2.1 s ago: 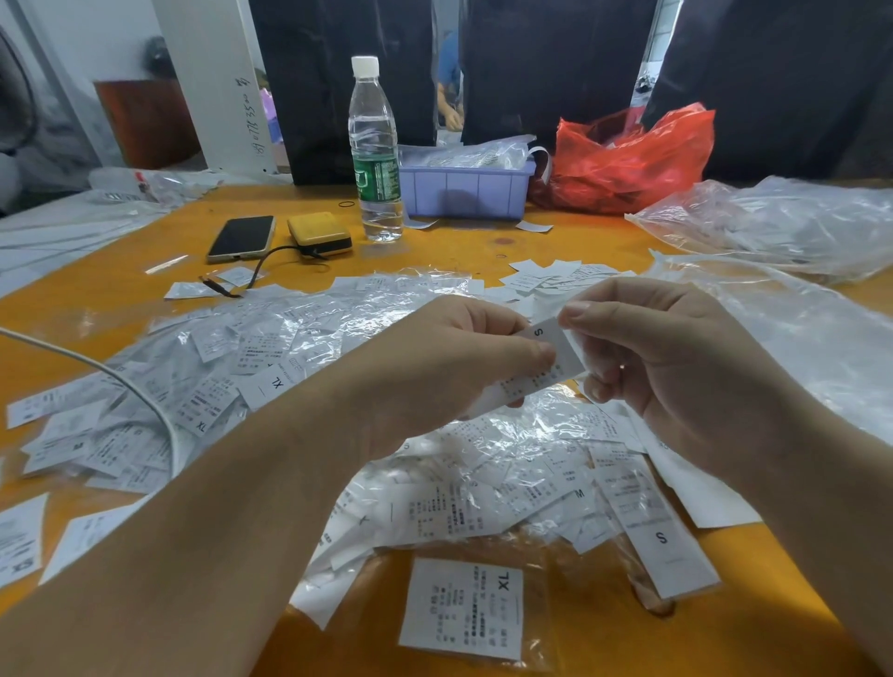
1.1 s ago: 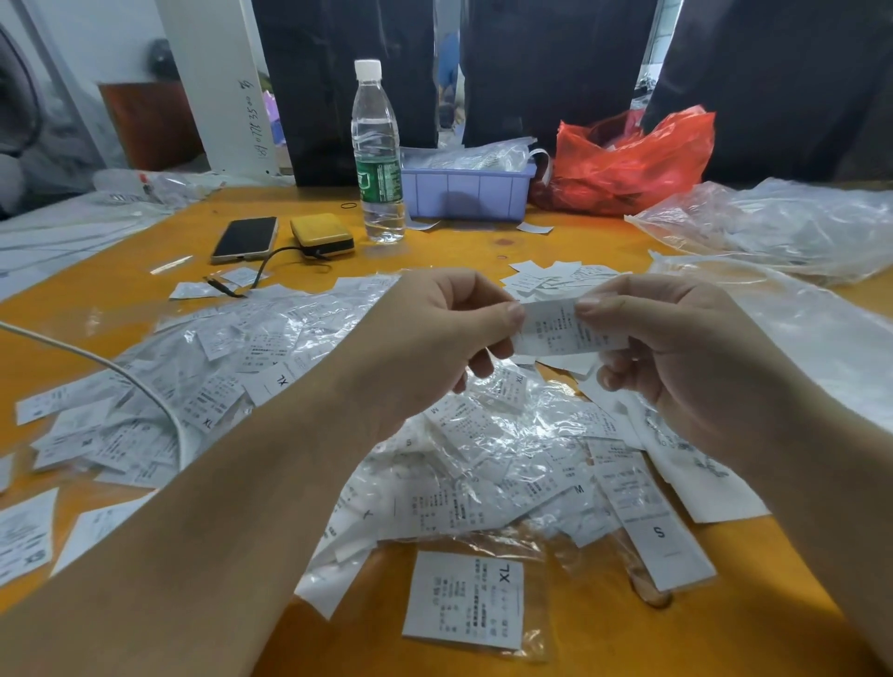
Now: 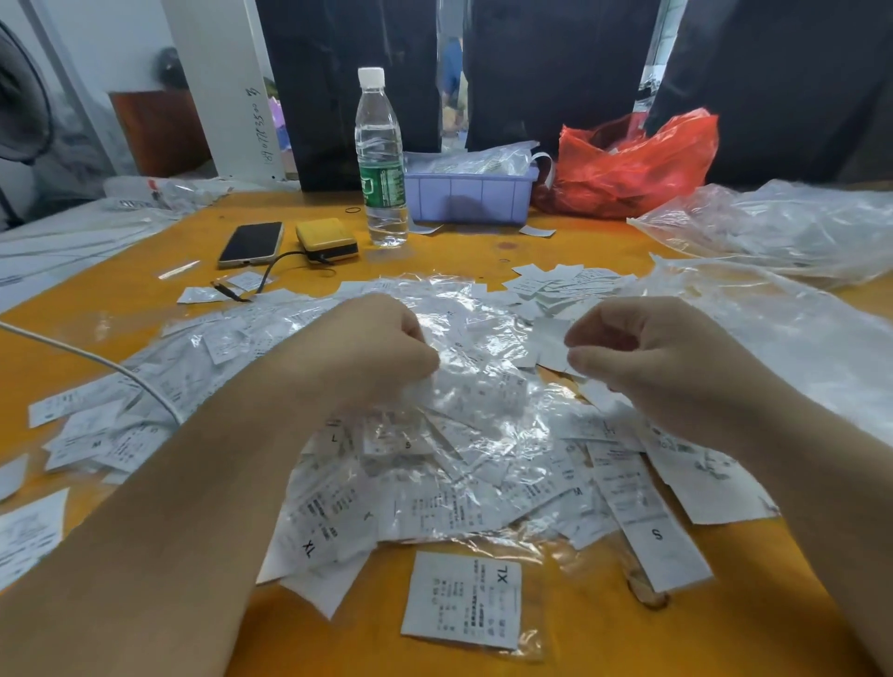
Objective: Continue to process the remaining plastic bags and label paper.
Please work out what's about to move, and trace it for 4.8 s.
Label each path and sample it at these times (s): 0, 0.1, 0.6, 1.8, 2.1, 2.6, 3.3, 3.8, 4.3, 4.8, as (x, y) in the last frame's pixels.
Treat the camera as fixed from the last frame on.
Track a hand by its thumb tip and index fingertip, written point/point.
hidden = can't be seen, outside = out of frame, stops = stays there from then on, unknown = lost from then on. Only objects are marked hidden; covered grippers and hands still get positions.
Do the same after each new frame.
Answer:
white size S label: (472, 395) (466, 460) stops
small clear plastic bag: (467, 396) (468, 463) stops
white size XXL label: hidden hidden (565, 394) (550, 372) (533, 336) (538, 369) (542, 361) (555, 372) (560, 378) (545, 346)
small clear plastic bag: hidden hidden hidden hidden hidden hidden hidden hidden (665, 360) (603, 329)
left hand: (429, 357)/(434, 367) (412, 338)/(414, 342) (443, 331)/(449, 337) (529, 326)/(509, 334) (553, 330)/(544, 354) (536, 359)/(549, 307) (536, 364)/(560, 347) (546, 376)/(570, 360) (550, 380)/(577, 364) (522, 358)/(567, 346)
right hand: (567, 348)/(560, 346) (584, 365)/(559, 355) (589, 380)/(555, 358) (572, 327)/(569, 277) (556, 368)/(547, 303) (575, 361)/(550, 356) (745, 372)/(683, 377) (709, 379)/(697, 377) (704, 383)/(696, 389) (624, 321)/(594, 275)

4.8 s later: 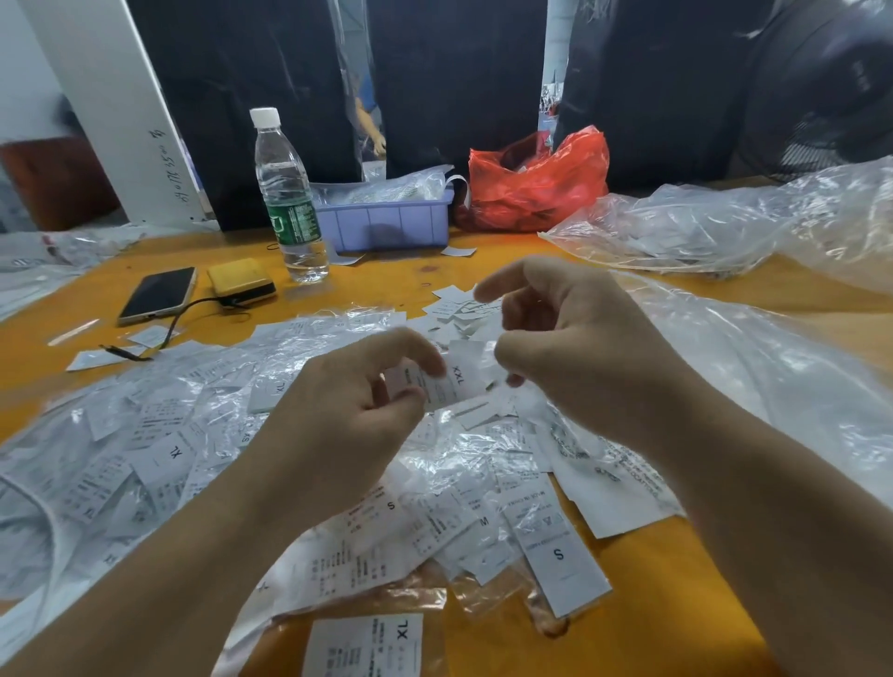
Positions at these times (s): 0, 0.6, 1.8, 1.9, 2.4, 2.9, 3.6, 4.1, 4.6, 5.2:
white size XXL label: (435, 380) (420, 376) (368, 368) (364, 362) (397, 350) (395, 367) (390, 370) (387, 365) (387, 364) (382, 358)
small clear plastic bag: (488, 356) (438, 369) (429, 378) (439, 372) (468, 337) (468, 348) (447, 365) (448, 382) (439, 392) (450, 369)
left hand: (417, 393)/(453, 378) (432, 359)/(436, 376) (439, 350)/(421, 378) (428, 341)/(415, 371) (406, 347)/(425, 335) (392, 366)/(415, 351) (425, 351)/(414, 347) (418, 346)/(411, 339) (418, 344)/(409, 330) (413, 347)/(404, 329)
right hand: (506, 346)/(472, 305) (431, 408)/(419, 345) (427, 379)/(414, 384) (445, 358)/(439, 363) (471, 303)/(484, 337) (465, 326)/(475, 341) (439, 351)/(453, 374) (435, 378)/(431, 385) (426, 398)/(428, 397) (440, 346)/(455, 368)

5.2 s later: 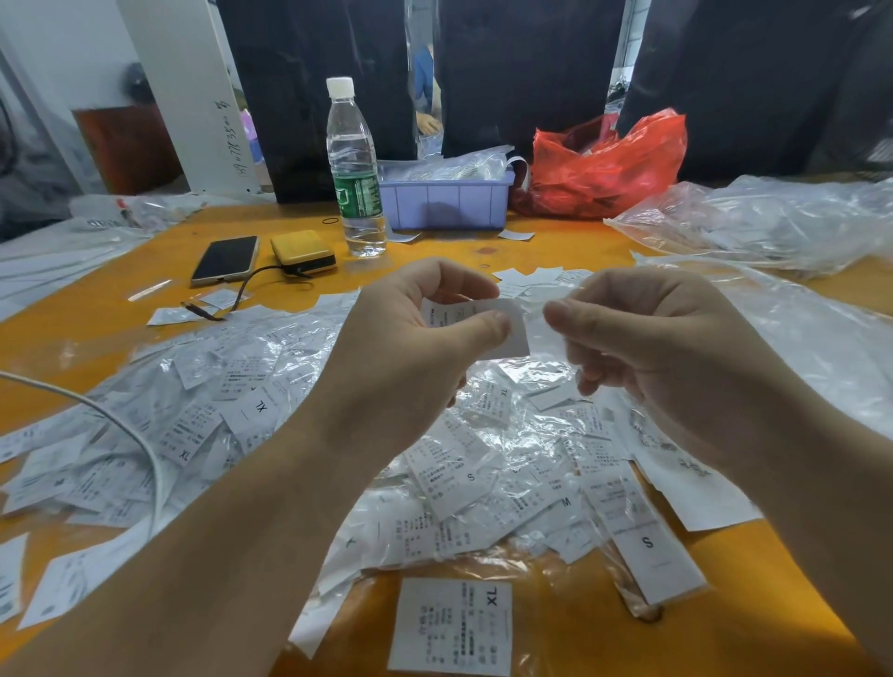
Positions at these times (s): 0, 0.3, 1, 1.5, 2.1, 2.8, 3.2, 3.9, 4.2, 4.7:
white size XXL label: (479, 328) (489, 339) (483, 336) (483, 340) stops
small clear plastic bag: (555, 342) (558, 342) (554, 345) (552, 373) (551, 358) (560, 351) (563, 354) (561, 363) (547, 367) (537, 360)
left hand: (509, 319)/(505, 300) (519, 321)/(525, 319) (515, 316)/(522, 315) (518, 319)/(518, 319) (512, 322)/(519, 326) (506, 330)/(516, 332) (506, 328)/(517, 332) (512, 328)/(520, 332) (514, 326)/(515, 325) (506, 330)/(514, 325)
right hand: (551, 317)/(557, 343) (542, 319)/(559, 349) (553, 330)/(566, 353) (524, 360)/(545, 383) (537, 345)/(548, 368) (543, 336)/(554, 359) (538, 342)/(549, 357) (541, 352)/(536, 362) (529, 364)/(527, 374) (527, 352)/(524, 359)

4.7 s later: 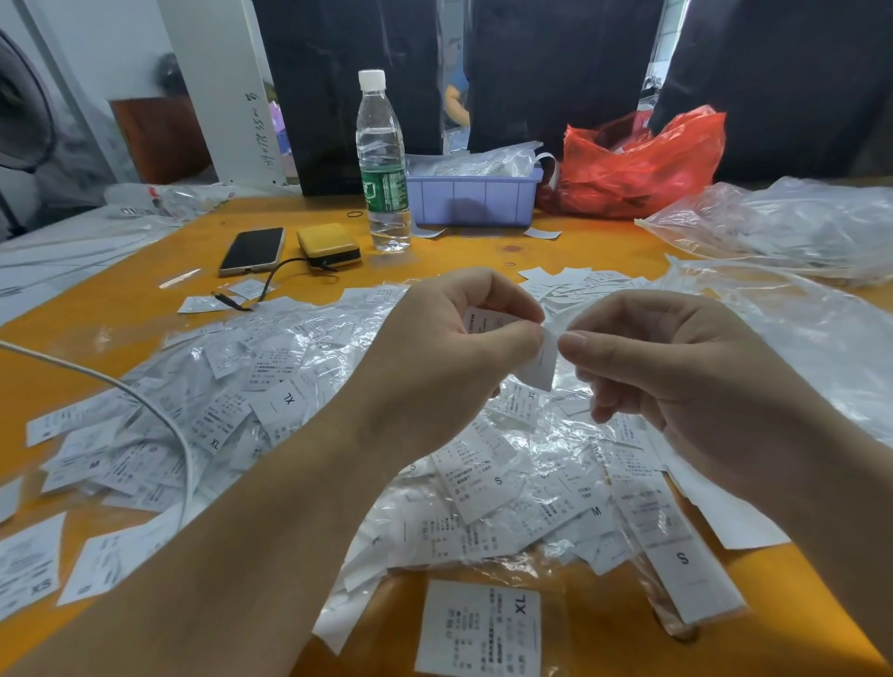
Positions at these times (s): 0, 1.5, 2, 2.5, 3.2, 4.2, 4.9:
white size XXL label: (513, 346) (516, 361) (519, 352) (525, 352) (522, 344) (524, 344) (533, 351)
left hand: (543, 332)/(552, 328) (558, 351)/(555, 355) (554, 343)/(547, 343) (558, 345)/(562, 339) (558, 333)/(563, 332) (559, 328)/(561, 327) (560, 344)/(567, 347)
right hand: (568, 357)/(562, 364) (569, 376)/(540, 350) (576, 379)/(539, 354) (572, 395)/(532, 350) (571, 412)/(539, 343) (561, 406)/(535, 345) (567, 411)/(531, 340)

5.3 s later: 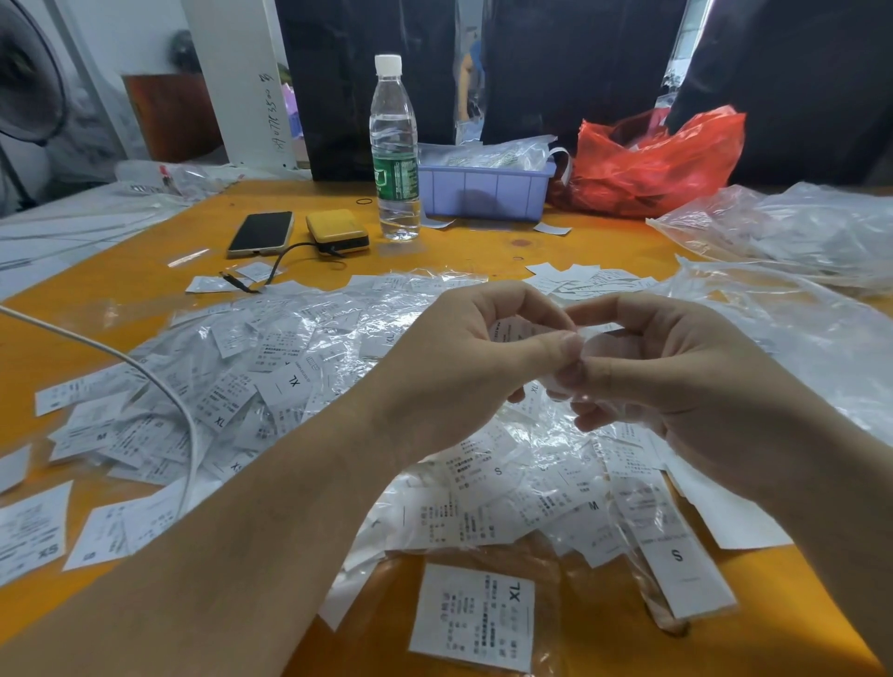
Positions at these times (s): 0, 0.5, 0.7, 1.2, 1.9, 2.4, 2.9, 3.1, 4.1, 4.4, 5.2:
white size XXL label: (533, 343) (538, 343) (543, 344) (559, 321) (582, 320) (598, 329) (605, 332) (548, 349) (367, 328) stops
small clear plastic bag: (594, 374) (590, 371) (593, 370) (595, 338) (598, 330) (593, 333) (599, 337) (548, 353) (367, 329) stops
small clear plastic bag: hidden hidden hidden hidden hidden hidden hidden hidden (568, 371) (558, 349) (523, 344)
left hand: (576, 342)/(572, 350) (545, 341)/(558, 334) (531, 334)/(548, 331) (515, 293)/(516, 317) (530, 301)/(536, 316) (533, 305)/(556, 329) (564, 342)/(562, 355) (508, 323)/(508, 352) (530, 401)/(541, 358) (566, 359)/(560, 329) (523, 332)/(524, 315)
right hand: (572, 390)/(539, 330) (567, 369)/(571, 385) (565, 365)/(561, 379) (578, 339)/(565, 336) (602, 353)/(581, 280) (595, 353)/(583, 284) (566, 369)/(555, 348) (565, 361)/(556, 340) (588, 377)/(576, 384) (582, 342)/(574, 352) (593, 344)/(587, 371)

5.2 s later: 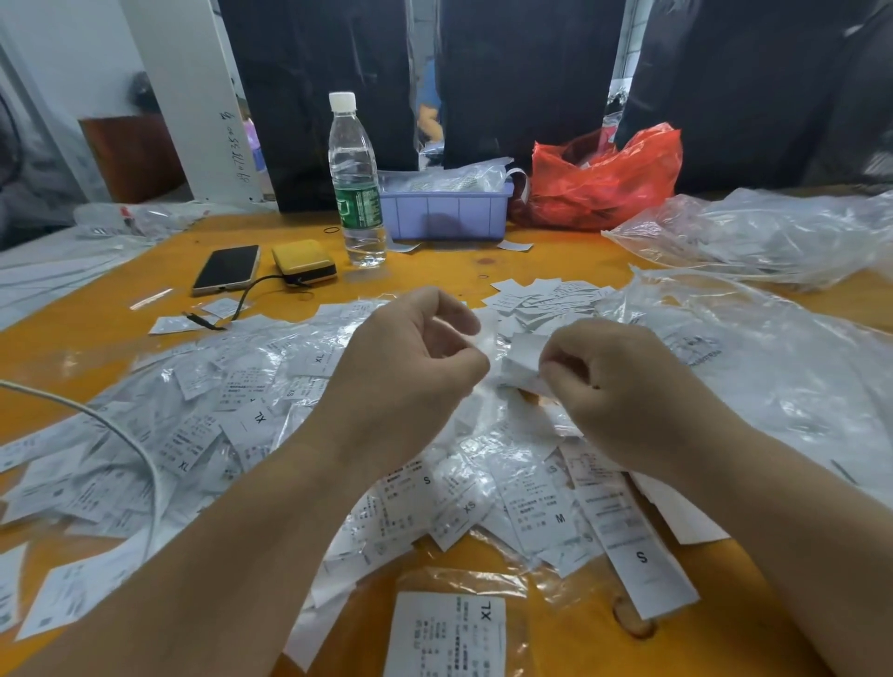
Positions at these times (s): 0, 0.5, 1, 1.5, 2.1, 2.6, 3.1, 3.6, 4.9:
white size S label: (527, 374) (530, 393) (524, 411) (516, 372) (528, 365) (572, 312) (569, 300) (556, 317) (554, 318)
small clear plastic bag: (481, 363) (480, 376) (489, 397) (489, 386) (483, 393) (522, 418) (533, 399) (541, 411) (524, 394)
left hand: (481, 351)/(481, 335) (482, 335)/(475, 366) (498, 357)/(491, 378) (475, 334)/(495, 363) (483, 339)/(500, 369) (541, 382)/(518, 408) (552, 373)/(529, 405) (556, 382)/(547, 417) (536, 367)/(515, 384)
right hand: (552, 357)/(548, 383) (562, 346)/(553, 355) (543, 394)/(525, 404) (543, 367)/(541, 391) (548, 381)/(545, 320) (539, 364)/(522, 350) (551, 358)/(538, 339) (545, 376)/(520, 366) (555, 336)/(524, 339)

